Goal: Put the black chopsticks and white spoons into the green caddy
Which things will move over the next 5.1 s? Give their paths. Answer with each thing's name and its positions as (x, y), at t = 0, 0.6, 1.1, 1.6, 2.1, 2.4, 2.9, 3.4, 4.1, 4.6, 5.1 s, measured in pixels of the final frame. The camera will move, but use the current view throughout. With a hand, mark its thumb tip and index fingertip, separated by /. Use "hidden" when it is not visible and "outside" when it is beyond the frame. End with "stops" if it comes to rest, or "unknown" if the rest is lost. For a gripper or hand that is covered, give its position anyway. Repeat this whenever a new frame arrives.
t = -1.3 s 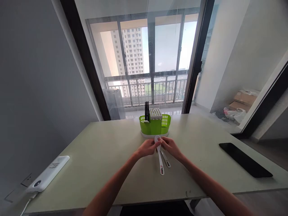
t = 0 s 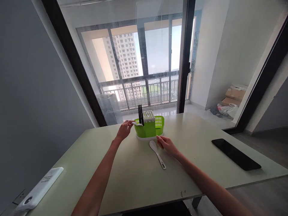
green utensil caddy: (149, 128) (149, 128) (149, 128) (149, 128) (149, 128) (149, 128) (149, 128) (149, 127) (166, 121) (175, 120) (175, 119)
bunch of black chopsticks: (141, 114) (141, 114) (141, 114) (141, 114) (141, 114) (141, 114) (141, 114) (141, 114) (157, 109) (167, 107) (166, 107)
white spoon: (157, 154) (157, 154) (151, 152) (130, 114) (130, 120) (133, 123) (134, 123) hidden hidden hidden hidden
bunch of white spoons: hidden hidden hidden hidden hidden hidden hidden (138, 123) (157, 117) (167, 115) (167, 115)
left hand: (133, 124)/(136, 123) (150, 143)/(147, 145) (149, 139)/(150, 139) (126, 110)/(125, 110) (127, 117)/(127, 117) (131, 121)/(132, 121) (125, 130)/(125, 127) (121, 143)/(122, 142) (123, 145)/(125, 144) stops
right hand: (158, 137)/(159, 145) (155, 140)/(158, 147) (159, 136)/(160, 144) (158, 137)/(159, 144) (158, 137)/(159, 144) (158, 137)/(159, 145) (158, 139)/(158, 139) (157, 131)/(159, 128) (174, 123)/(176, 121) (183, 121)/(186, 119) (159, 135)/(160, 135)

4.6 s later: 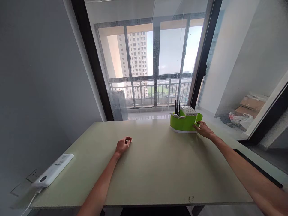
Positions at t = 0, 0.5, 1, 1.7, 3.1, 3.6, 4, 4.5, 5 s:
left hand: (130, 141)/(132, 140) (131, 141)/(133, 140) (132, 141)/(133, 141) (133, 142)/(135, 142) (133, 142)/(135, 143) (133, 141)/(136, 143) (134, 141)/(136, 142) (137, 142)/(140, 143) (137, 143)/(140, 144)
right hand: (193, 124)/(196, 123) (167, 135)/(167, 136) (161, 137)/(160, 140) (161, 138)/(160, 140) (160, 138)/(160, 140) (161, 138)/(160, 140) (161, 138)/(160, 140) (163, 136)/(162, 138) (184, 128)/(183, 129)

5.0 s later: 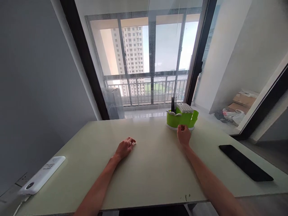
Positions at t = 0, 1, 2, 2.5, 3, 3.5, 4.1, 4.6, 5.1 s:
green utensil caddy: (181, 118) (181, 119) (173, 119) (168, 119) (167, 120) (152, 125) (147, 132) stops
bunch of black chopsticks: (174, 106) (174, 106) (166, 106) (161, 106) (160, 107) (144, 111) (131, 119) stops
bunch of white spoons: (173, 113) (173, 113) (162, 113) (157, 113) (155, 114) (139, 120) (132, 127) stops
left hand: (133, 143)/(136, 144) (132, 144)/(136, 144) (132, 144)/(135, 144) (133, 144)/(135, 144) (132, 144)/(136, 144) (132, 144)/(136, 144) (130, 143)/(133, 143) (128, 136)/(129, 137) (129, 108)/(128, 110)
right hand: (180, 126)/(179, 127) (183, 128)/(190, 120) (178, 130)/(180, 122) (174, 131)/(175, 123) (172, 132)/(172, 124) (163, 136)/(159, 128) (159, 137)/(154, 135) (162, 134)/(160, 132) (172, 131)/(172, 130)

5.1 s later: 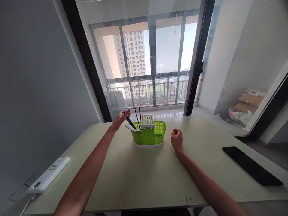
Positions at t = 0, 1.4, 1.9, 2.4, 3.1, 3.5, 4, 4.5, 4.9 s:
bunch of black chopsticks: (132, 122) (101, 137) (94, 158) (96, 158) (104, 159) stops
bunch of white spoons: (132, 128) (132, 128) (132, 128) (132, 128) (134, 128) (135, 128) (135, 123) (136, 121) (130, 117)
left hand: (129, 110)/(129, 112) (105, 117)/(103, 119) (110, 140)/(104, 140) unknown
right hand: (174, 132)/(174, 131) (168, 134)/(168, 133) stops

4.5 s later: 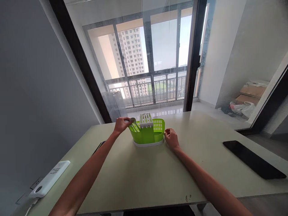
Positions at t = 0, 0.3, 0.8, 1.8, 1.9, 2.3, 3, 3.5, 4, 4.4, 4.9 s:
green utensil caddy: (148, 133) (148, 133) (148, 133) (148, 133) (148, 133) (148, 133) (132, 127) (112, 128) stops
bunch of white spoons: (131, 122) (125, 118) (109, 141) (108, 157) stops
left hand: (134, 121)/(132, 121) (124, 115)/(122, 116) (109, 137)/(107, 138) (115, 145)/(110, 141) (116, 142)/(110, 139) (128, 121)/(125, 121) (133, 120)/(135, 117) (110, 122)/(111, 118) (143, 136)/(144, 133) (146, 140)/(148, 141) (144, 135)/(147, 137)
right hand: (166, 132)/(165, 132) (165, 133)/(165, 132) (165, 132)/(165, 132) (166, 133)/(165, 133) (166, 133)/(165, 133) (166, 133)/(165, 133) (166, 134)/(165, 133) (165, 134)/(165, 133) (164, 135)/(164, 134) (163, 135)/(162, 135) (148, 132)/(148, 133)

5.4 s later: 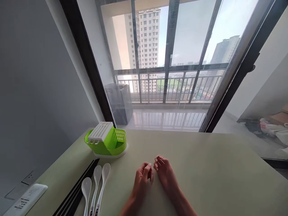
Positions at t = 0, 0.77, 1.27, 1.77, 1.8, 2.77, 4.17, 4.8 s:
left hand: (151, 163)/(151, 173) (151, 164)/(144, 177) (152, 163)/(146, 176) (153, 164)/(147, 176) (153, 164)/(148, 176) (151, 162)/(148, 174) (90, 191)/(87, 197) (76, 212)/(65, 196)
right hand: (160, 157)/(159, 161) (153, 158)/(158, 169) unknown

